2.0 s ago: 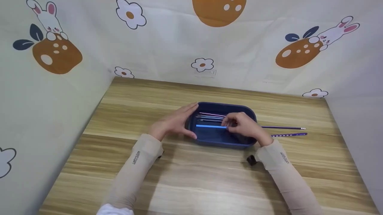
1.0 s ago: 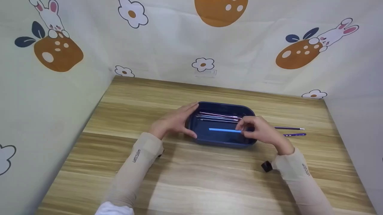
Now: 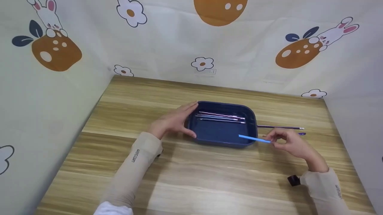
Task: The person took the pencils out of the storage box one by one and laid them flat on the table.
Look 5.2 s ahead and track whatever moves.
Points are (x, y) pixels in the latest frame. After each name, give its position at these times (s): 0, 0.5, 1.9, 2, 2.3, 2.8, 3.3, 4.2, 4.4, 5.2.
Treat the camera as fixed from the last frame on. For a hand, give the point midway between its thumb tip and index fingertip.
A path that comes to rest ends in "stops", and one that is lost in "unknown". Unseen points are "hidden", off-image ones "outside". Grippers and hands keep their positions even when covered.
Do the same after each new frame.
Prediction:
light blue pencil with yellow end: (263, 140) (281, 143) (285, 143) stops
right hand: (267, 144) (287, 148) (289, 146) (289, 146) (288, 144) (289, 144) (285, 138) (272, 135) (268, 134) (249, 128)

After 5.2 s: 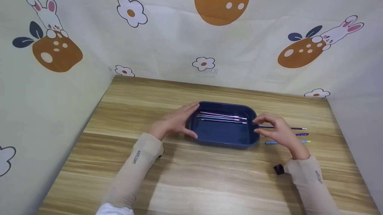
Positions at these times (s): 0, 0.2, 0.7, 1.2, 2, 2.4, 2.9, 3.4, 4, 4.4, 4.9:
black pencil with eraser: (224, 121) (224, 121) (224, 121) (224, 121) (224, 122) (225, 128) (224, 127) (227, 129) (235, 132) (245, 135) (260, 140)
right hand: (251, 129) (247, 127) (235, 124) (227, 123) (221, 125) (223, 128) (222, 129) (226, 130) (235, 133) (245, 137) (260, 142)

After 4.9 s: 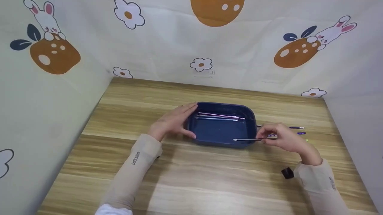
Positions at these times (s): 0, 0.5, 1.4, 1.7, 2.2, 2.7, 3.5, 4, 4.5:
black pencil with eraser: (257, 139) (273, 146) (287, 150) (289, 149) stops
right hand: (258, 142) (273, 148) (287, 152) (289, 151) (288, 150) (289, 150) (277, 140) (265, 134) (250, 131)

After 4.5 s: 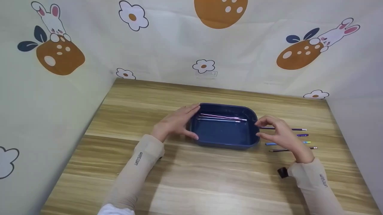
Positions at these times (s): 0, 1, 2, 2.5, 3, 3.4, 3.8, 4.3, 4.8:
grey-blue pencil with eraser: (219, 120) (219, 120) (219, 120) (219, 121) (223, 129) (222, 130) (222, 129) (228, 128) (241, 133)
right hand: (253, 132) (233, 127) (219, 127) (220, 126) (223, 130) (222, 130) (223, 130) (229, 129) (243, 135)

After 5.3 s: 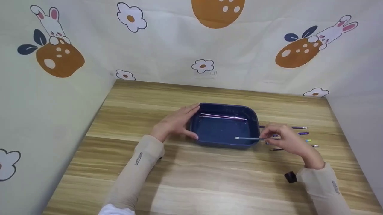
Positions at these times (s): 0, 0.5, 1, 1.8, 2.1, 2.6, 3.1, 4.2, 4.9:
grey-blue pencil with eraser: (259, 139) (277, 149) (289, 155) (294, 154) stops
right hand: (261, 141) (278, 152) (290, 158) (296, 157) (296, 155) (295, 154) (290, 149) (262, 135) (245, 128)

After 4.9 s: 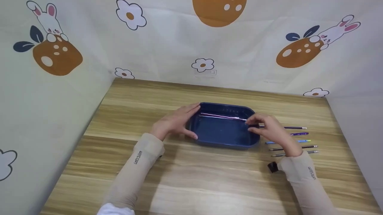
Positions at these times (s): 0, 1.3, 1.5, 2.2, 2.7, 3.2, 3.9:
red pencil: (220, 116) (221, 122) (220, 125) (220, 125) (223, 129) (232, 132) (256, 138)
right hand: (245, 128) (225, 125) (226, 128) (226, 127) (230, 129) (239, 133) (263, 140)

